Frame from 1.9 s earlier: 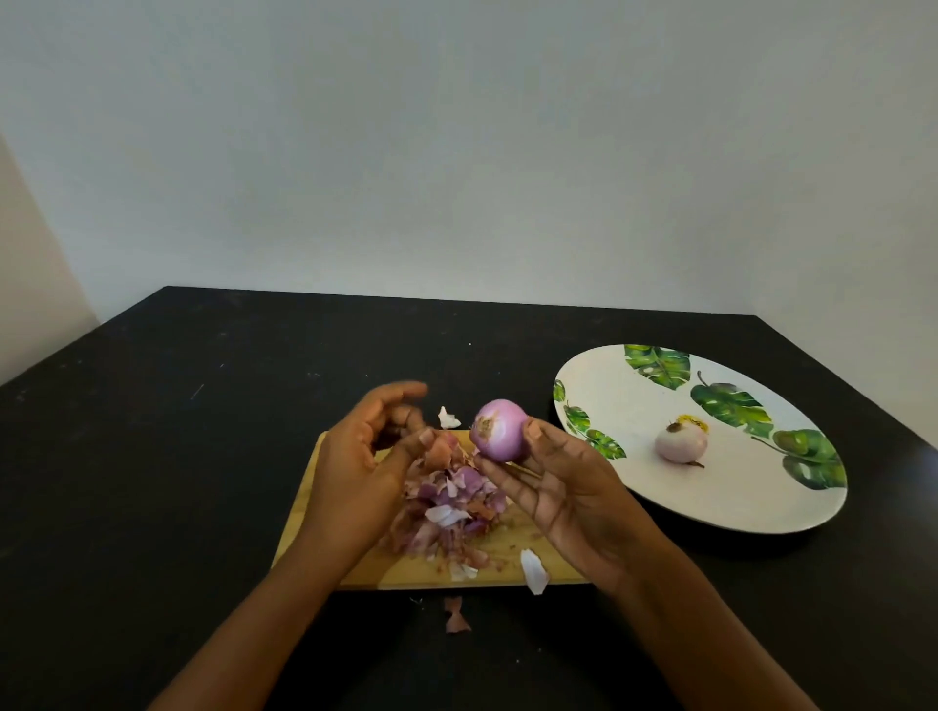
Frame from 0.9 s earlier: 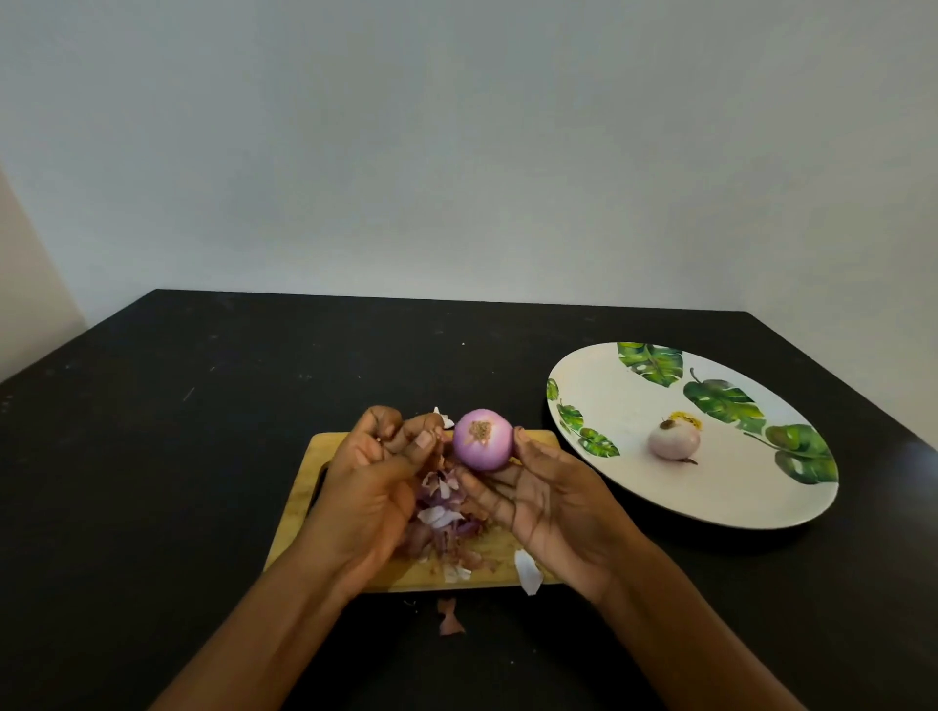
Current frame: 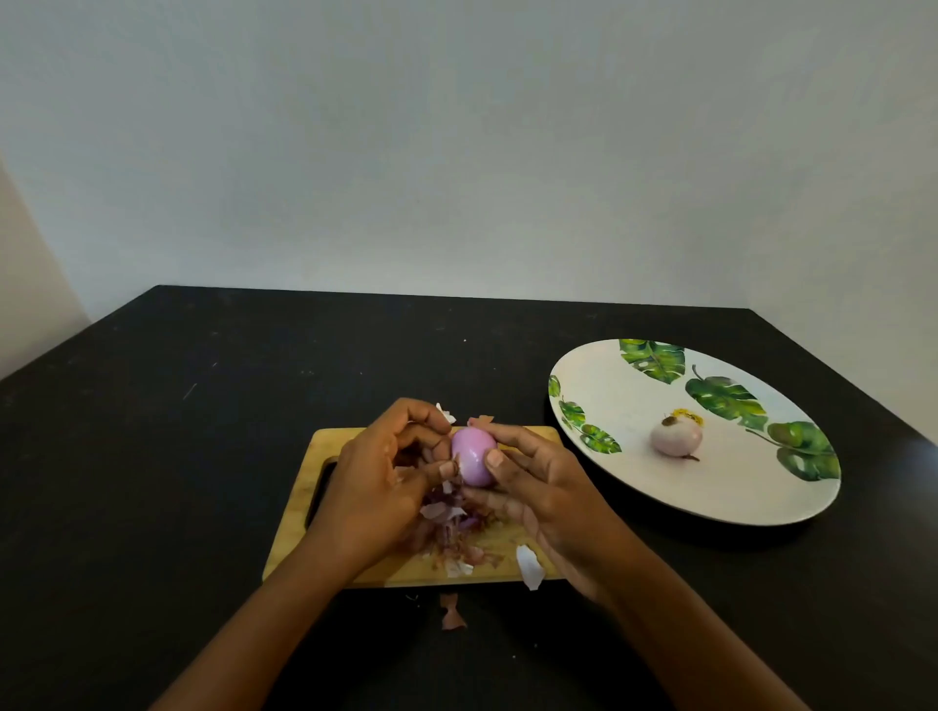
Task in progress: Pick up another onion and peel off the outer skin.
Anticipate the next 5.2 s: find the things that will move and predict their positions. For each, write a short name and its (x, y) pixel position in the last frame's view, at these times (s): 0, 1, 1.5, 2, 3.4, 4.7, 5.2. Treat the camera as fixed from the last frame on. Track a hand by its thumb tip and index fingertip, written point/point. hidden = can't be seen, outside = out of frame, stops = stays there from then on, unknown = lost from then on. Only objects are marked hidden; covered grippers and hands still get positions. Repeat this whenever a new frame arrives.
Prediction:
purple onion: (472, 456) (473, 448) (482, 435) (481, 437) (490, 427) (467, 437) (475, 435)
left hand: (453, 465)/(453, 429) (451, 442)/(455, 423) (450, 441)/(437, 391) (463, 453)/(443, 418) (435, 438)/(425, 439) (431, 441)/(414, 462) (451, 446)/(445, 403)
right hand: (482, 448)/(467, 426) (475, 458)/(473, 422) (497, 437)/(479, 412) (492, 437)/(480, 413) (500, 435)/(490, 404) (461, 458)/(476, 411) (469, 454)/(486, 410)

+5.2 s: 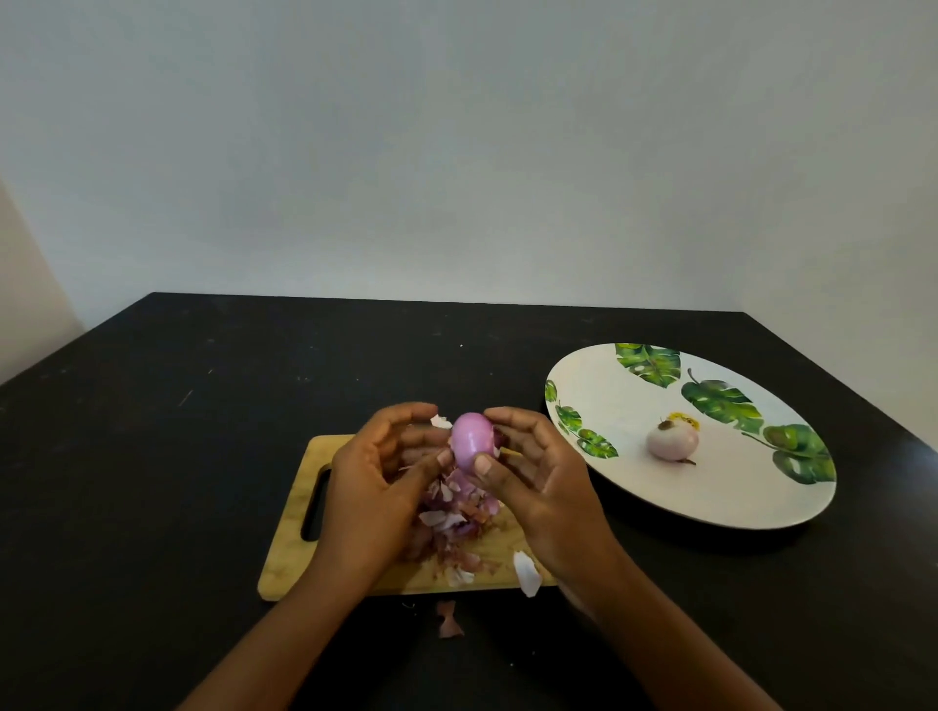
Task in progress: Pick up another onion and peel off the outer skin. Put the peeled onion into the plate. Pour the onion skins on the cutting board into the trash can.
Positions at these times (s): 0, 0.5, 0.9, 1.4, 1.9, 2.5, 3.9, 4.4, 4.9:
purple onion: (472, 441) (468, 447) (479, 448) (477, 441) (470, 450) (491, 433) (595, 411) (623, 430) (626, 428)
left hand: (448, 452)/(441, 409) (439, 452)/(432, 430) (425, 444)/(406, 444) (460, 450)/(450, 413) (432, 448)/(437, 457) (440, 448)/(423, 398) (421, 422)/(422, 410) (416, 423)/(413, 413) (469, 543)/(473, 496)
right hand: (465, 460)/(482, 416) (468, 462)/(474, 421) (456, 474)/(477, 413) (497, 438)/(472, 427) (489, 442)/(463, 436) (476, 459)/(499, 406) (585, 448)/(597, 390) (619, 450)/(629, 401) (513, 613)/(474, 533)

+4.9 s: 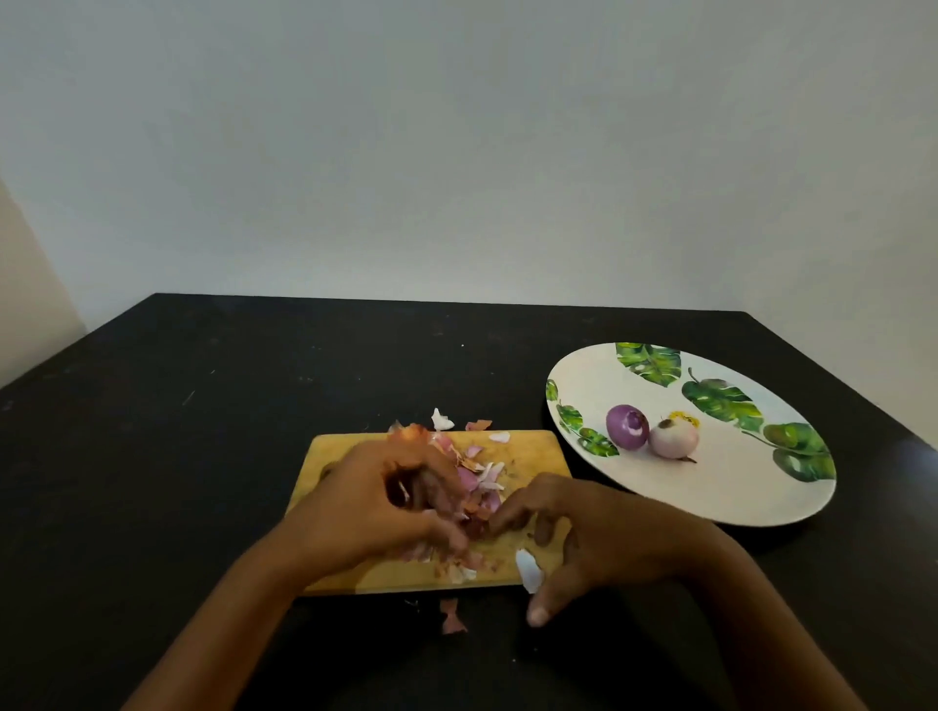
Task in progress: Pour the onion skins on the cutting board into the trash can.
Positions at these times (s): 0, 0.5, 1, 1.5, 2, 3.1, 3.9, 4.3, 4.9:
pile of onion skins: (460, 488) (460, 488) (444, 499) (445, 505) (446, 496) stops
left hand: (472, 539)/(476, 493) (469, 613)/(477, 603) (440, 451)/(441, 432) (448, 620)/(461, 425) (434, 615)/(458, 603) (389, 412)/(389, 383) (441, 413)/(447, 409) (436, 392)/(443, 393) (426, 415)/(424, 410)
right hand: (516, 609)/(476, 530) (471, 509)/(469, 475) (448, 586)/(454, 523) (445, 547)/(462, 501) (447, 536)/(464, 495) (509, 422)/(502, 395) (459, 414)/(451, 414) (464, 419)/(451, 409) (442, 415)/(445, 407)

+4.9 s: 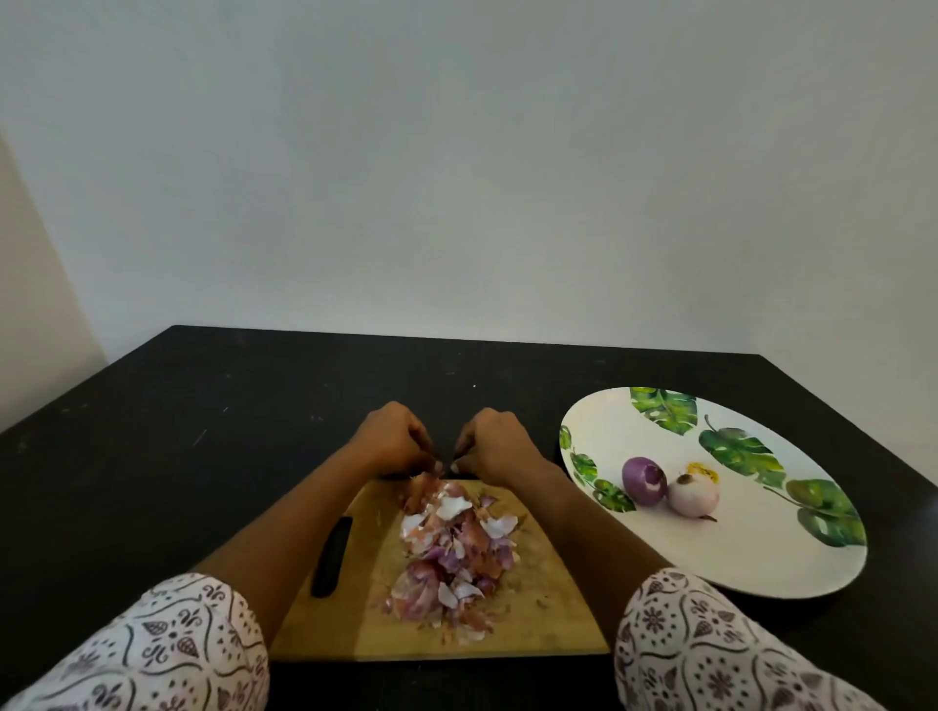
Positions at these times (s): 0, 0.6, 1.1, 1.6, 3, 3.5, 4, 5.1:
wooden cutting board: (448, 566) (448, 566) (448, 566) (446, 566) (507, 94) outside outside outside
pile of onion skins: (454, 556) (454, 556) (454, 556) (454, 556) (510, 82) outside outside outside
left hand: (437, 461)/(435, 456) (406, 446)/(421, 444) (426, 485)/(438, 422) (339, 553)/(322, 529) (334, 88)/(305, 80) outside outside outside
right hand: (452, 462)/(456, 452) (473, 471)/(454, 472) (514, 512)/(481, 500) (557, 527)/(566, 501) (665, 108)/(662, 111) outside outside outside

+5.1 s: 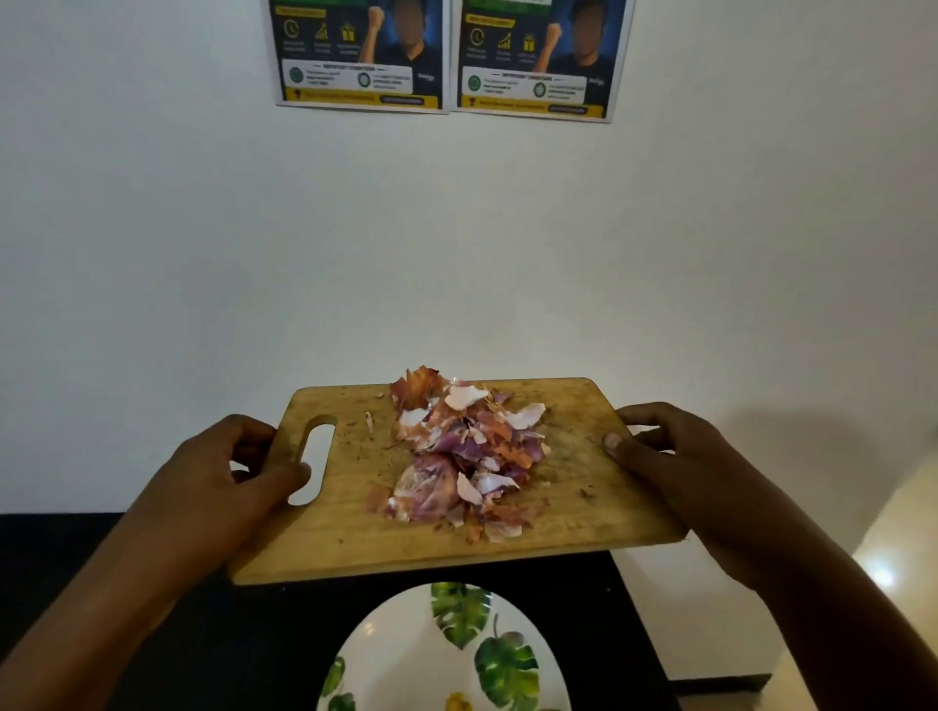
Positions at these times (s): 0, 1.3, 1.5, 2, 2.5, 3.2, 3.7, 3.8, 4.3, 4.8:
wooden cutting board: (454, 475) (675, 505) (764, 516) (916, 485) (899, 435) (875, 468) (851, 459) (855, 451) (847, 483) (778, 659)
pile of onion skins: (463, 453) (720, 482) (825, 497) outside outside (936, 426) (923, 439) (932, 433) (924, 469) (791, 638)
left hand: (308, 456)/(295, 431) (546, 466)/(519, 452) (632, 464)/(612, 483) (780, 456)/(772, 469) (845, 445)/(796, 432) (733, 389)/(754, 416) (762, 446)/(753, 433) (784, 450)/(761, 431) (831, 518)/(808, 495) outside/(695, 708)
right hand: (606, 426)/(600, 414) (778, 470)/(770, 457) (846, 472)/(834, 459) outside (916, 458)/(893, 433) (934, 450)/(865, 446) outside/(903, 464) outside/(912, 466) (919, 523)/(883, 502) (839, 692)/(822, 668)

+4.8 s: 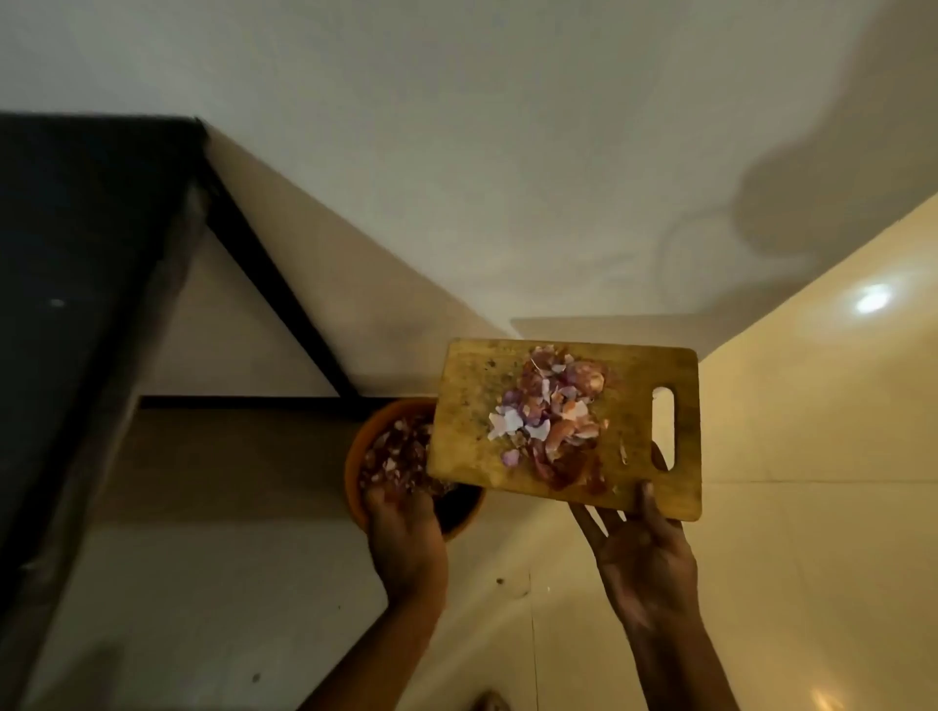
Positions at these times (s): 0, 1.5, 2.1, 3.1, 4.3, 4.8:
wooden cutting board: (569, 425) (482, 446) (468, 451) (589, 309) hidden hidden
pile of onion skins: (551, 416) (396, 453) (392, 477) stops
left hand: (422, 488)/(403, 476) (424, 456)/(403, 436) (511, 451)/(509, 414) (352, 285)/(357, 307) unknown
right hand: (644, 483)/(641, 443) (516, 474)/(520, 452) (510, 483)/(503, 464) (800, 397)/(773, 309) unknown

